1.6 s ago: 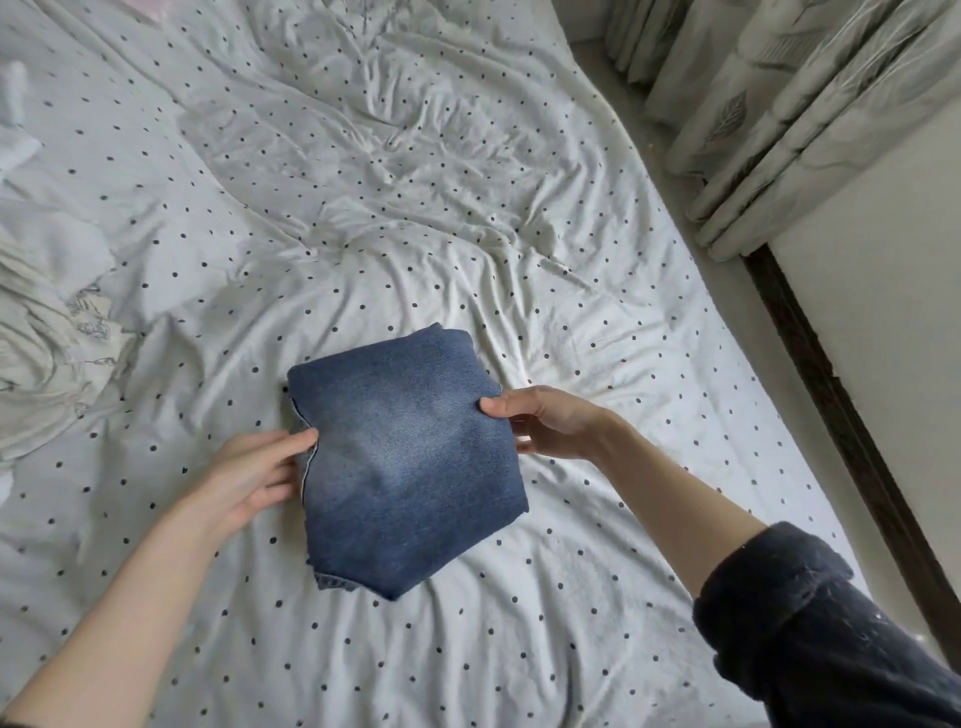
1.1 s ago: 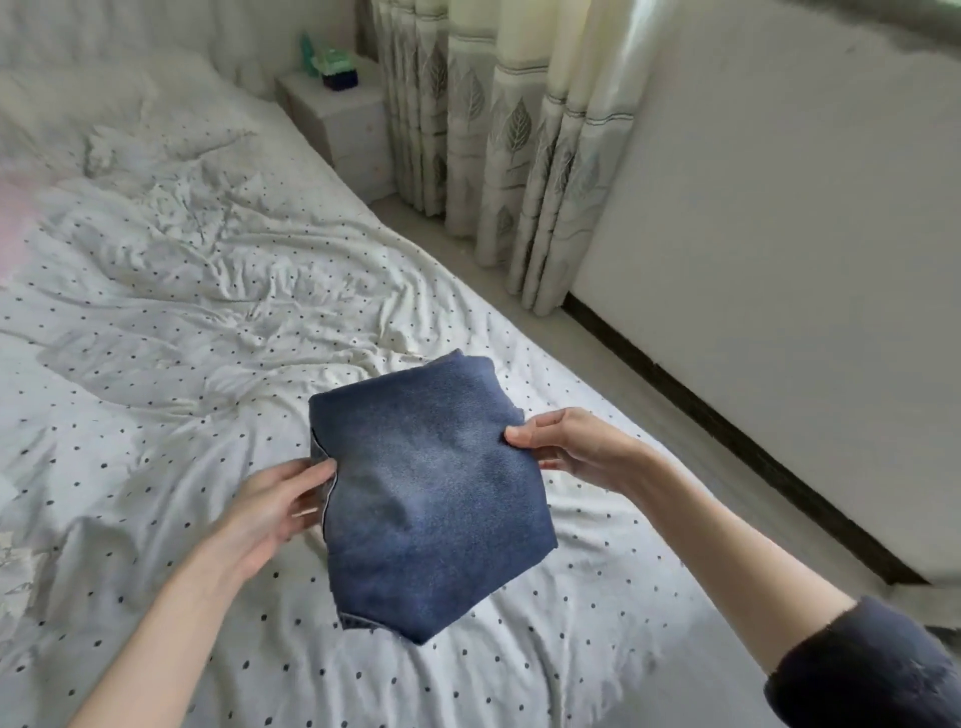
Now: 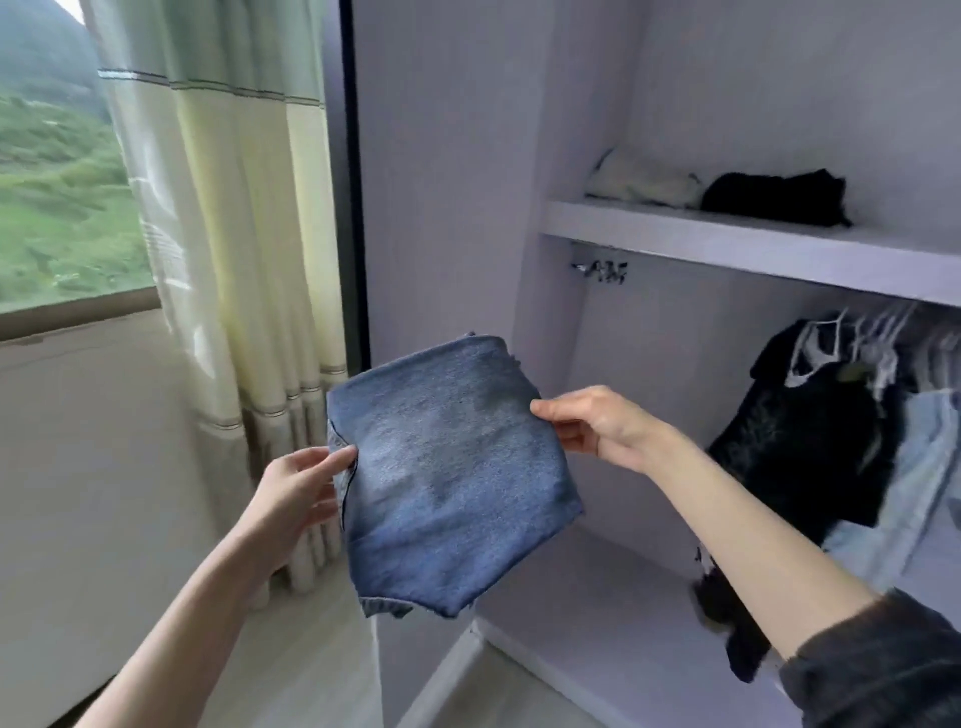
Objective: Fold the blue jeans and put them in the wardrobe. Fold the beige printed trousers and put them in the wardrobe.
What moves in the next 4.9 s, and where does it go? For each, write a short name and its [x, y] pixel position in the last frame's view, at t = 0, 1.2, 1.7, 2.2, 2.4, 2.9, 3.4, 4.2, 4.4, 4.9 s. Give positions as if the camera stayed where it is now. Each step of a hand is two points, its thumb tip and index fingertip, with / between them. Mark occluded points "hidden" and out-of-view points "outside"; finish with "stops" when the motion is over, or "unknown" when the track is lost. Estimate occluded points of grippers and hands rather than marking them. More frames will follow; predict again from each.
folded blue jeans: [447, 473] outside [938, 205] [944, 221] [953, 215] [933, 201] [949, 192] [940, 201] hidden hidden
left hand: [358, 448]/[358, 460] [875, 169]/[868, 175] [910, 180]/[908, 188] [939, 195]/[935, 201] [939, 179]/[930, 200] [916, 212]/[912, 201] [919, 200]/[910, 192] outside outside unknown
right hand: [528, 413]/[524, 421] outside outside outside/[956, 205] outside outside outside outside outside unknown

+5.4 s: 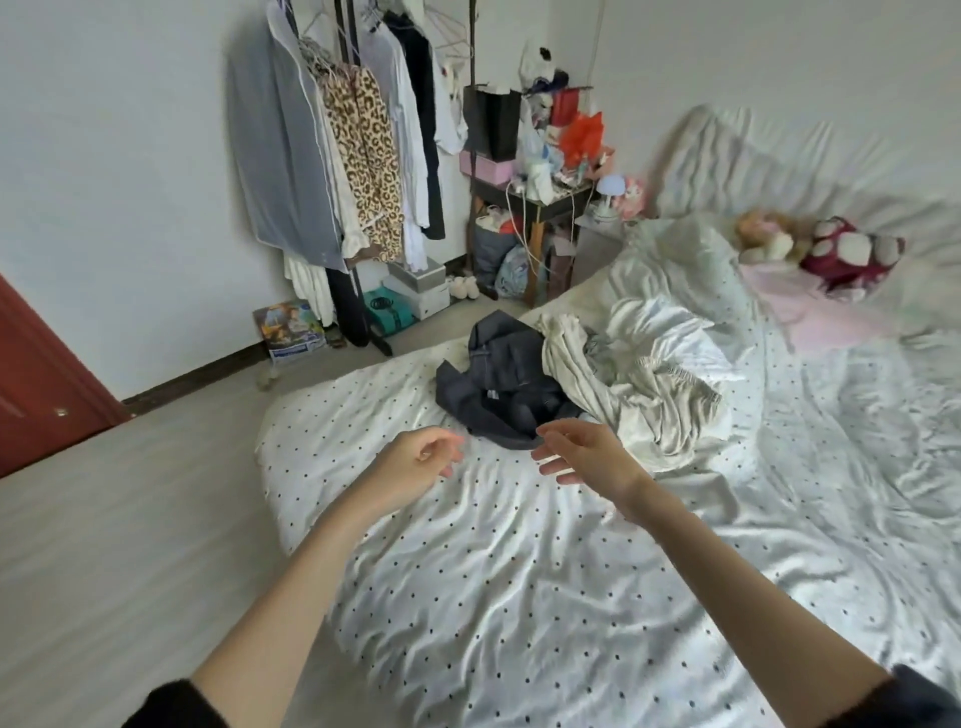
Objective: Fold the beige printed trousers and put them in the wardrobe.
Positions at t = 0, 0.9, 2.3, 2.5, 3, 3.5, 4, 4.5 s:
beige printed trousers: [653, 405] [639, 402] [856, 297] outside outside [954, 431] [790, 504] [788, 534]
left hand: [453, 436]/[471, 436] [609, 376]/[624, 363] [825, 147]/[811, 148] outside outside outside [824, 320]/[821, 324] [806, 384]/[805, 366]
right hand: [548, 433]/[534, 429] [689, 390]/[720, 390] outside outside unknown

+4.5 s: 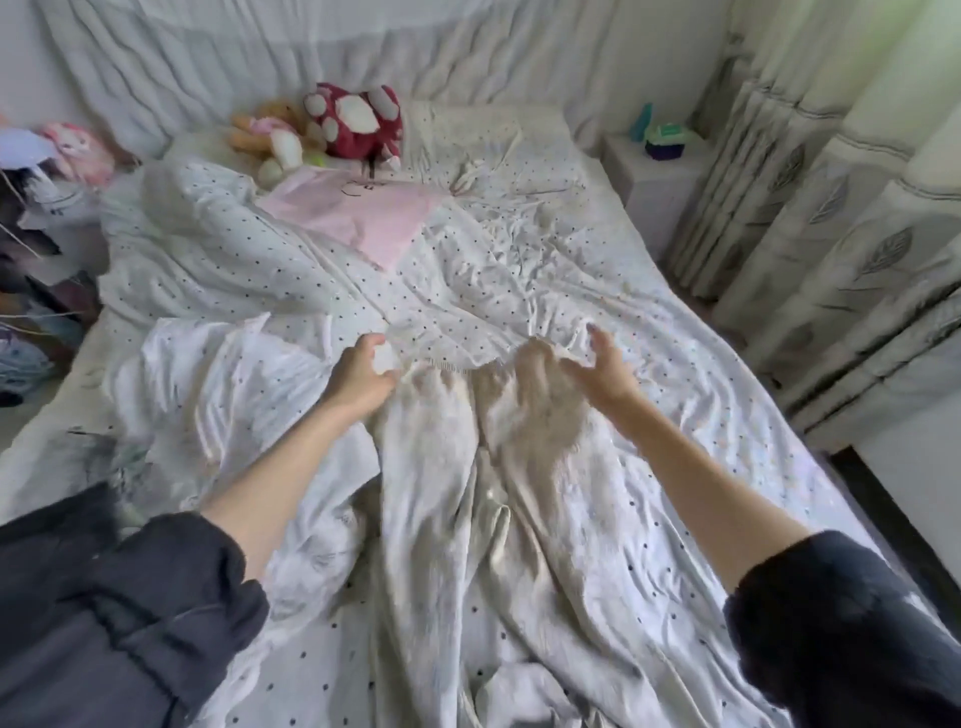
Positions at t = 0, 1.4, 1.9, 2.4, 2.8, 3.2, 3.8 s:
beige printed trousers: [503, 518] [467, 632] [451, 706] outside [452, 719] [452, 719] [539, 631]
left hand: [396, 369]/[381, 339] outside outside outside outside outside outside
right hand: [557, 355]/[588, 325] outside outside outside outside outside outside

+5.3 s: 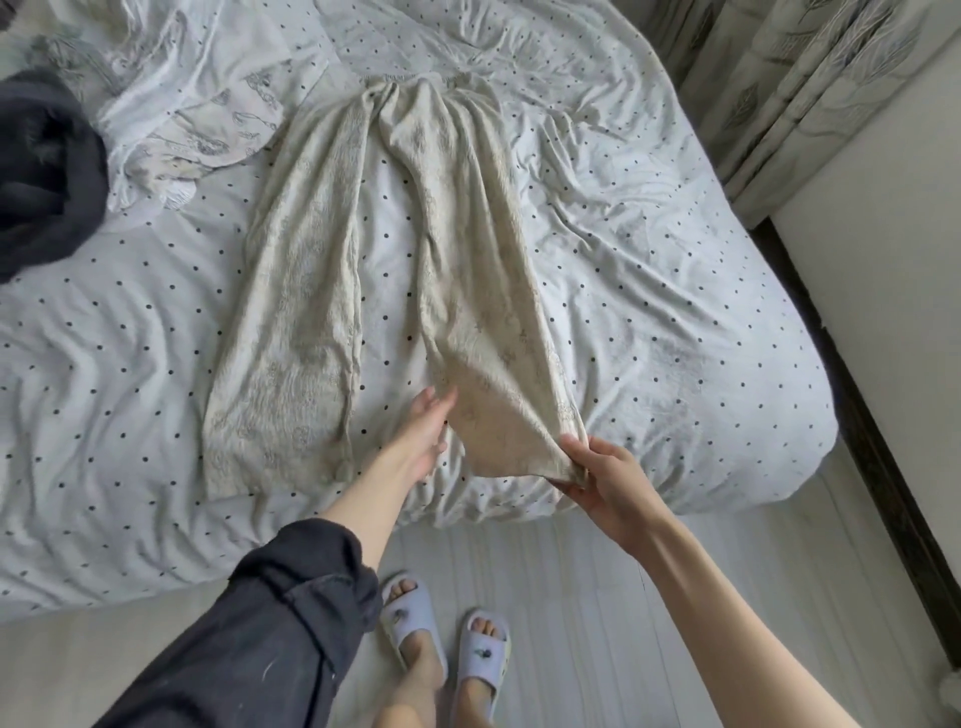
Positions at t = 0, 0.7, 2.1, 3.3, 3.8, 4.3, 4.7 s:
beige printed trousers: [435, 263] [415, 288] [399, 277] [436, 271] [457, 266] [457, 283] [455, 281]
left hand: [461, 385]/[432, 387] [399, 358]/[381, 393] [225, 436]/[220, 433] [484, 443]/[488, 456] [509, 537]/[511, 519] [415, 445]/[406, 452] [401, 460]/[395, 473]
right hand: [556, 437]/[542, 438] [586, 426]/[606, 447] [296, 441]/[288, 404] [458, 370]/[467, 376] [524, 405]/[538, 409] [513, 416]/[531, 427] [525, 438]/[539, 452]

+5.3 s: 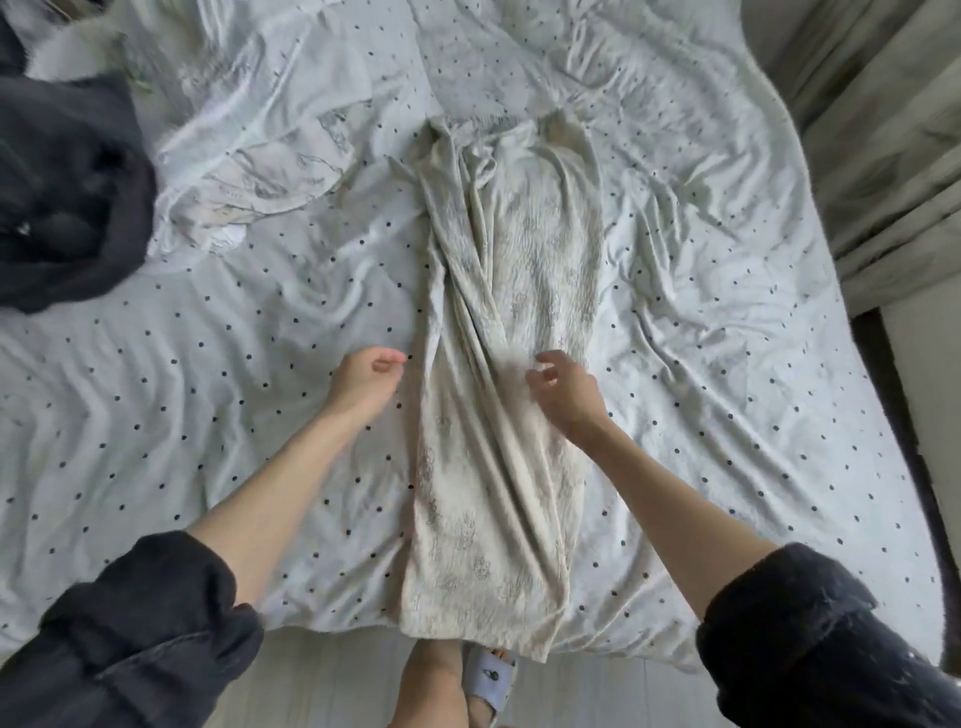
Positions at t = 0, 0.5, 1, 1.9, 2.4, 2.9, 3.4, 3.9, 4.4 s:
beige printed trousers: [503, 368] [507, 300] [514, 243] [520, 278] [513, 317] [505, 351] [504, 387] [502, 404] [503, 433]
left hand: [394, 366]/[408, 359] [440, 156]/[439, 164] [471, 107]/[475, 102] [553, 204]/[561, 198] [529, 319]/[537, 279] [473, 435]/[490, 387] [434, 539]/[417, 508] [416, 606]/[399, 632] [392, 677]/[382, 691]
right hand: [533, 368]/[534, 357] [477, 196]/[477, 169] [509, 167]/[498, 167] [566, 272]/[575, 289] [584, 316]/[573, 339] [569, 426]/[564, 443] [558, 515]/[565, 530] [540, 598]/[550, 627] [546, 700]/[562, 716]

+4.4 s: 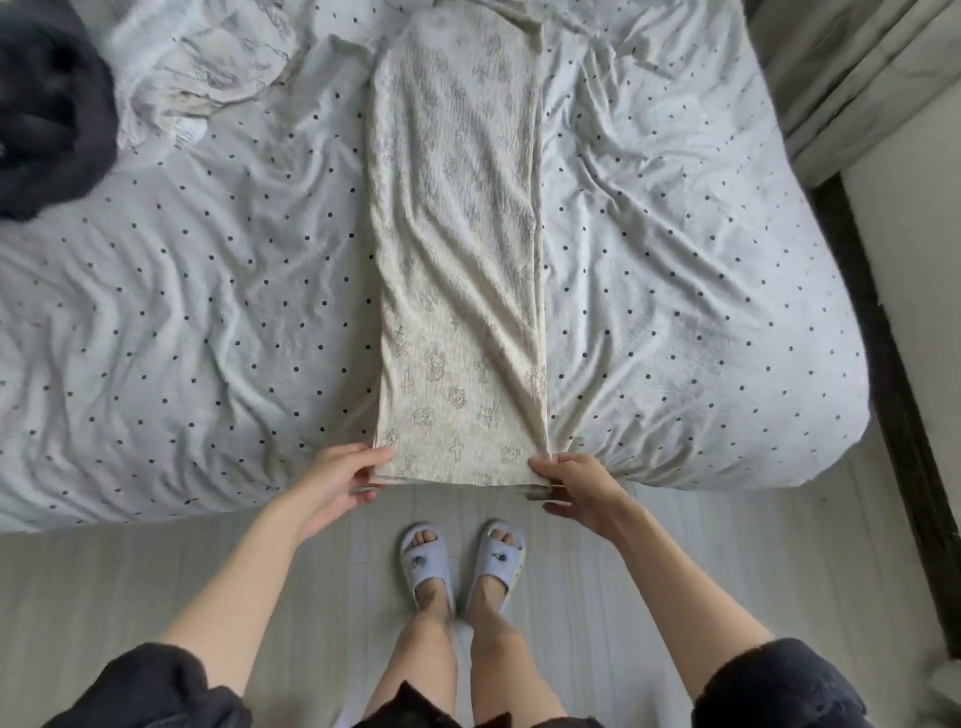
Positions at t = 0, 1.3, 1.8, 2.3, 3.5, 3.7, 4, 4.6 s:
beige printed trousers: [461, 248] [456, 78] [466, 77] [474, 55] [471, 107] [468, 111] [465, 119] [470, 133]
left hand: [393, 458]/[385, 464] [427, 156]/[431, 150] [445, 188]/[457, 114] [421, 145]/[454, 122] [438, 215]/[458, 147] [425, 222]/[458, 174] [419, 218]/[456, 170] [425, 230]/[456, 171]
right hand: [525, 464]/[539, 471] [541, 173]/[542, 172] [500, 191]/[510, 135] [535, 172]/[517, 151] [495, 233]/[502, 169] [481, 128]/[497, 108] [477, 56]/[474, 64] [553, 104]/[551, 112]

